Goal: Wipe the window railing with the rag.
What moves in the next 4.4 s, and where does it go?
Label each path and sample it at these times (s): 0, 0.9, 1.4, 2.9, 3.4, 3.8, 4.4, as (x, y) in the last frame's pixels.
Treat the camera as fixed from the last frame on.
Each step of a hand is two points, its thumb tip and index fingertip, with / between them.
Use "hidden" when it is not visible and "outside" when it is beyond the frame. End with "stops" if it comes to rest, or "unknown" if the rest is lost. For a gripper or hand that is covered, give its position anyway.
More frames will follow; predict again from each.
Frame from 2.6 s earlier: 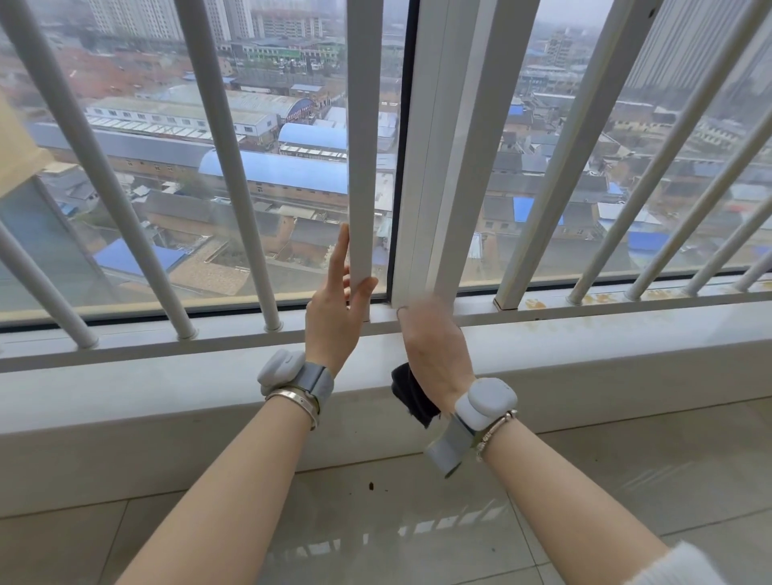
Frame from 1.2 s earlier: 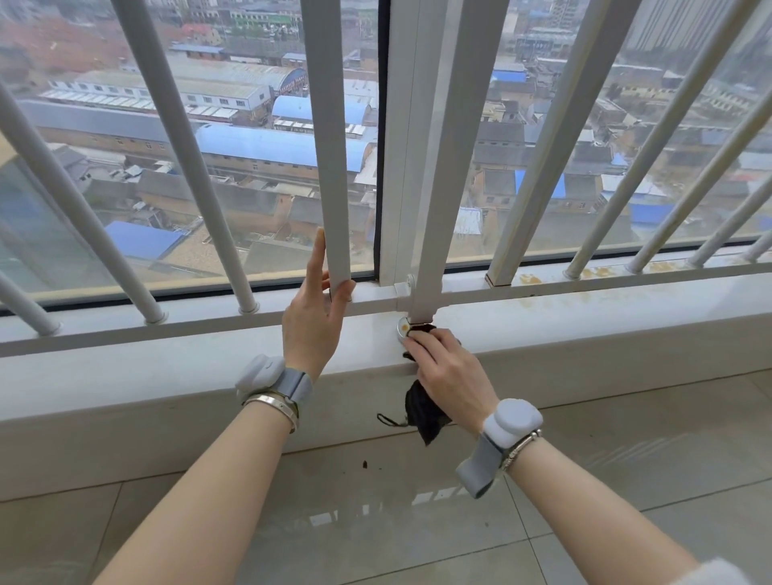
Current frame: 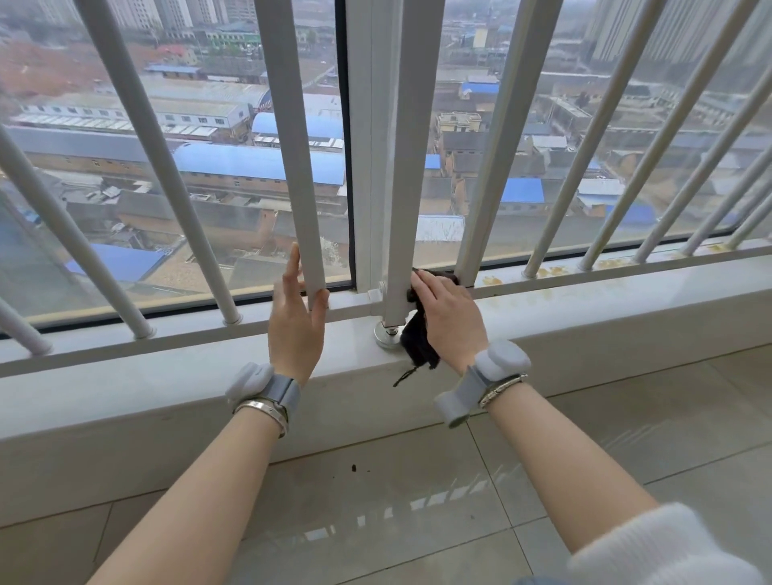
black cloth rag: (419, 333) (525, 98) (548, 88) outside outside (532, 55) (510, 59)
left hand: (320, 285)/(294, 245) outside outside outside outside outside (432, 70)/outside
right hand: (432, 306)/(416, 282) (546, 89)/(544, 38) (589, 62)/(558, 21) outside outside (515, 39)/(526, 16) (494, 105)/(496, 89)

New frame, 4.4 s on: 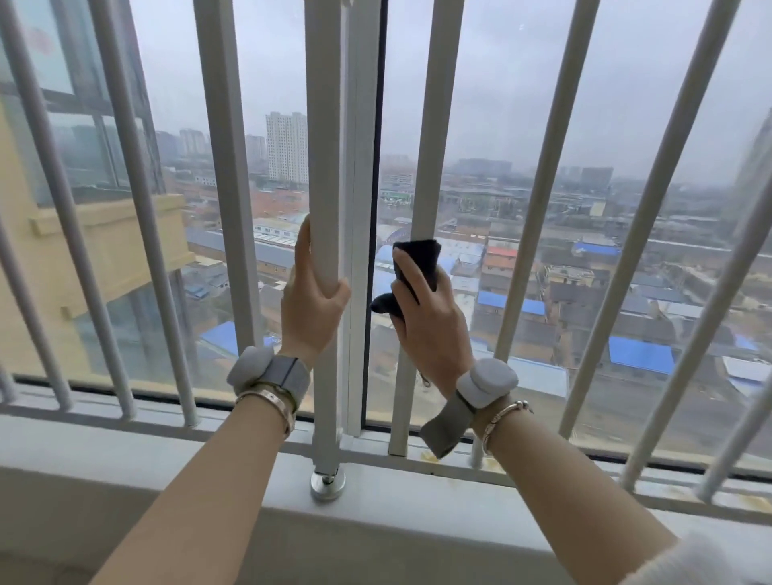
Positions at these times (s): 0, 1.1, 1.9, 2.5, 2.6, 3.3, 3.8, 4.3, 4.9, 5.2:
black cloth rag: (410, 275) (393, 428) (415, 459) (427, 468) (411, 473) (421, 477) (476, 410) (486, 394) (501, 326) (509, 279)
left hand: (345, 276)/(305, 216) (342, 377)/(318, 348) (386, 437)/(385, 415) (403, 430)/(398, 424) (402, 430)/(398, 425) (402, 430)/(398, 422) (417, 410)/(399, 372) (420, 391)/(407, 373) (432, 282)/(402, 231) (444, 196)/(408, 144)
right hand: (396, 304)/(398, 294) (378, 456)/(379, 433) (414, 480)/(419, 425) (432, 496)/(426, 464) (422, 493)/(414, 470) (438, 475)/(426, 479) (491, 418)/(480, 397) (503, 402)/(485, 383) (507, 330)/(503, 301) (533, 275)/(517, 243)

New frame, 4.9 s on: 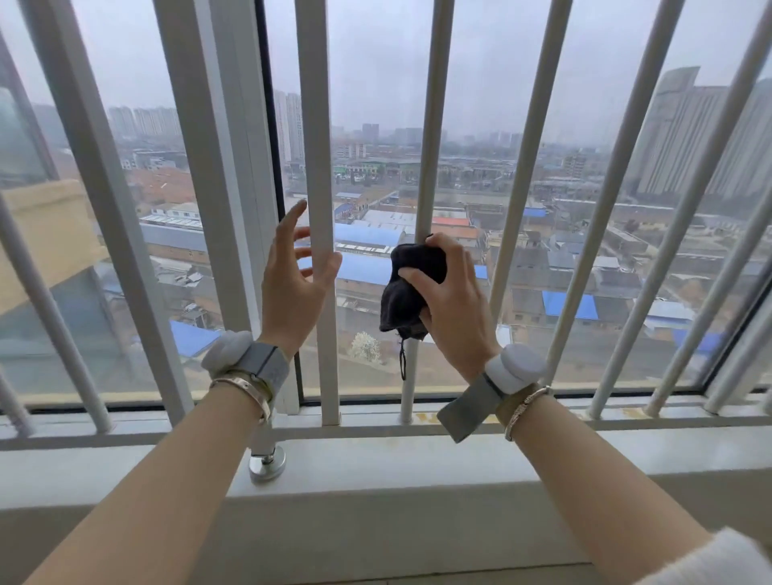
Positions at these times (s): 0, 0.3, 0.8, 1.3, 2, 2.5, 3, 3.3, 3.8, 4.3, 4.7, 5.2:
black cloth rag: (410, 289) (413, 243) (425, 195) (430, 193) (434, 121) (418, 152) (404, 314) (399, 376) (497, 225) (561, 20) (560, 24) (516, 160)
left hand: (338, 252)/(300, 203) (336, 163)/(292, 109) (339, 160)/(301, 103) (338, 162)/(299, 100) (336, 77)/outside (334, 146)/(298, 94) (345, 267)/(312, 226) (345, 275)/(315, 257) (432, 178)/(407, 134) (459, 79)/(417, 28) (462, 86)/(416, 35) (446, 177)/(415, 132)
right hand: (416, 292)/(409, 265) (436, 238)/(417, 207) (432, 172)/(411, 147) (421, 201)/(401, 183) (402, 122)/(389, 116) (406, 156)/(413, 150) (396, 329)/(399, 318) (400, 385)/(396, 380) (496, 213)/(504, 178) outside outside (516, 132)/(527, 112)

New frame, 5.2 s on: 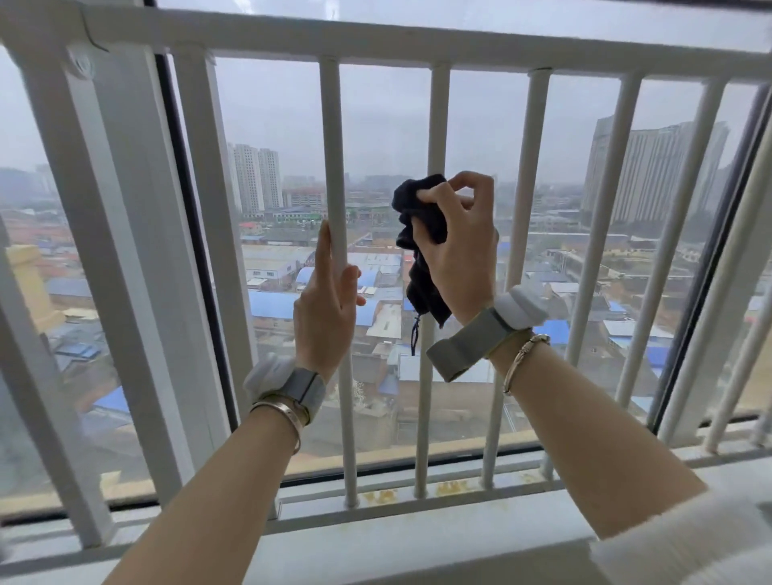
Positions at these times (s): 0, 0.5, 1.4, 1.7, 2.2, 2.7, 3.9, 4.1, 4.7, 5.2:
black cloth rag: (421, 244) (414, 372) (439, 473) (498, 365) (555, 166) (529, 160) (490, 426) (486, 460) (455, 468) (452, 488)
left hand: (354, 263)/(322, 222) (360, 352)/(339, 309) (359, 382)/(348, 343) (420, 305)/(407, 265) (443, 211)/(416, 150) (446, 207)/(418, 151) (433, 383)/(422, 367) (430, 407)/(421, 391) (347, 457)/(340, 451) (352, 483)/(351, 485)
right hand: (417, 218)/(424, 201) (407, 360)/(417, 340) (438, 463)/(436, 439) (507, 331)/(504, 309) (565, 125)/(577, 100) (515, 138)/(518, 118) (480, 415)/(479, 392) (475, 453)/(474, 431) (451, 450)/(450, 438) (458, 511)/(445, 473)

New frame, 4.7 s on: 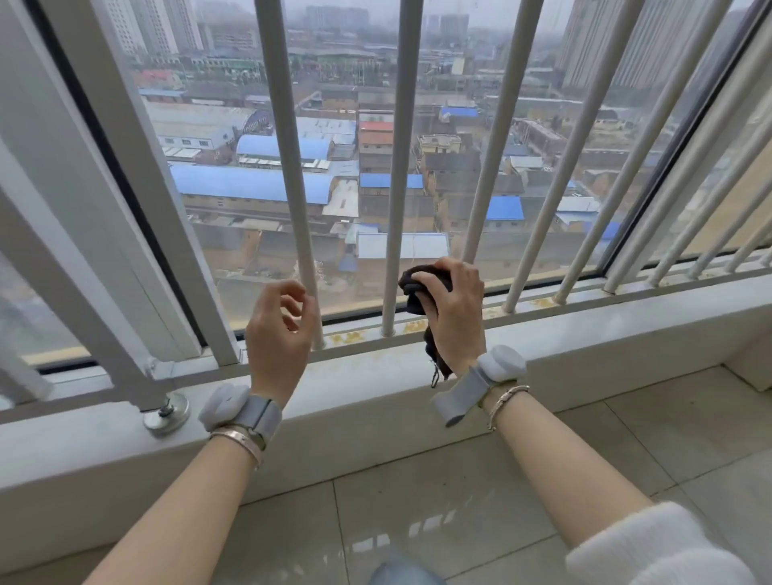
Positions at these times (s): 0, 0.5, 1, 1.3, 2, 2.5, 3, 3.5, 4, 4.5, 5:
black cloth rag: (426, 304) (420, 326) (413, 354) (391, 318) (342, 366) (361, 364) (342, 375) (421, 354) (410, 352) (438, 352) (470, 340)
left hand: (310, 297)/(302, 291) (318, 323)/(317, 328) (318, 326)/(318, 330) (268, 336)/(276, 318) (275, 370)/(286, 347) (283, 367)/(285, 353) (297, 344)/(293, 331) (321, 325)/(314, 332) (317, 328)/(310, 336) stops
right hand: (423, 287)/(421, 277) (424, 345)/(412, 314) (425, 357)/(408, 331) (392, 329)/(382, 303) (358, 360)/(341, 328) (382, 363)/(360, 341) (367, 361)/(358, 352) (439, 346)/(430, 328) (429, 347)/(414, 327) (456, 345)/(439, 332) (474, 334)/(466, 308)

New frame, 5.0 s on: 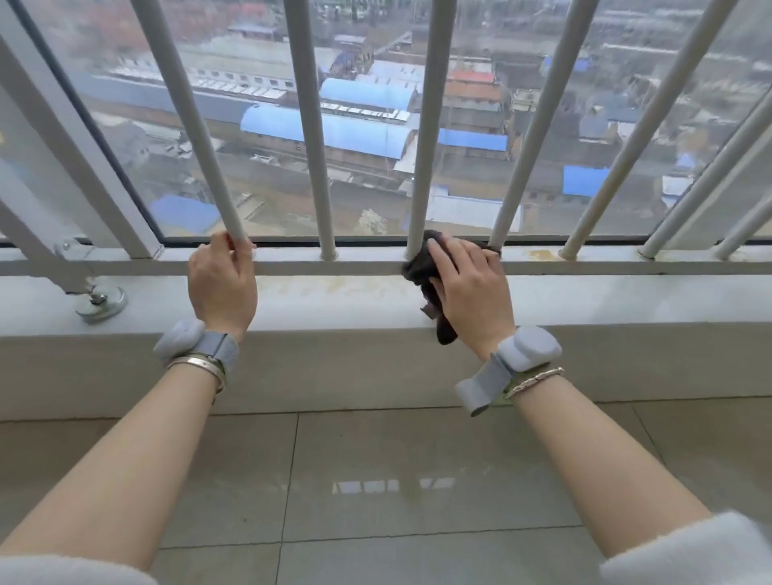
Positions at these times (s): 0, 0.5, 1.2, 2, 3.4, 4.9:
black cloth rag: (431, 283) (440, 286) (511, 291) (588, 282) (688, 73) (718, 42)
left hand: (238, 236)/(238, 247) (358, 268)/(344, 239) (483, 250)/(477, 246) (499, 222)/(486, 202) (575, 7)/outside outside
right hand: (436, 277)/(436, 245) (465, 278)/(441, 255) (526, 268)/(527, 241) (613, 259)/(608, 243) (726, 22)/(715, 4) (736, 8)/outside

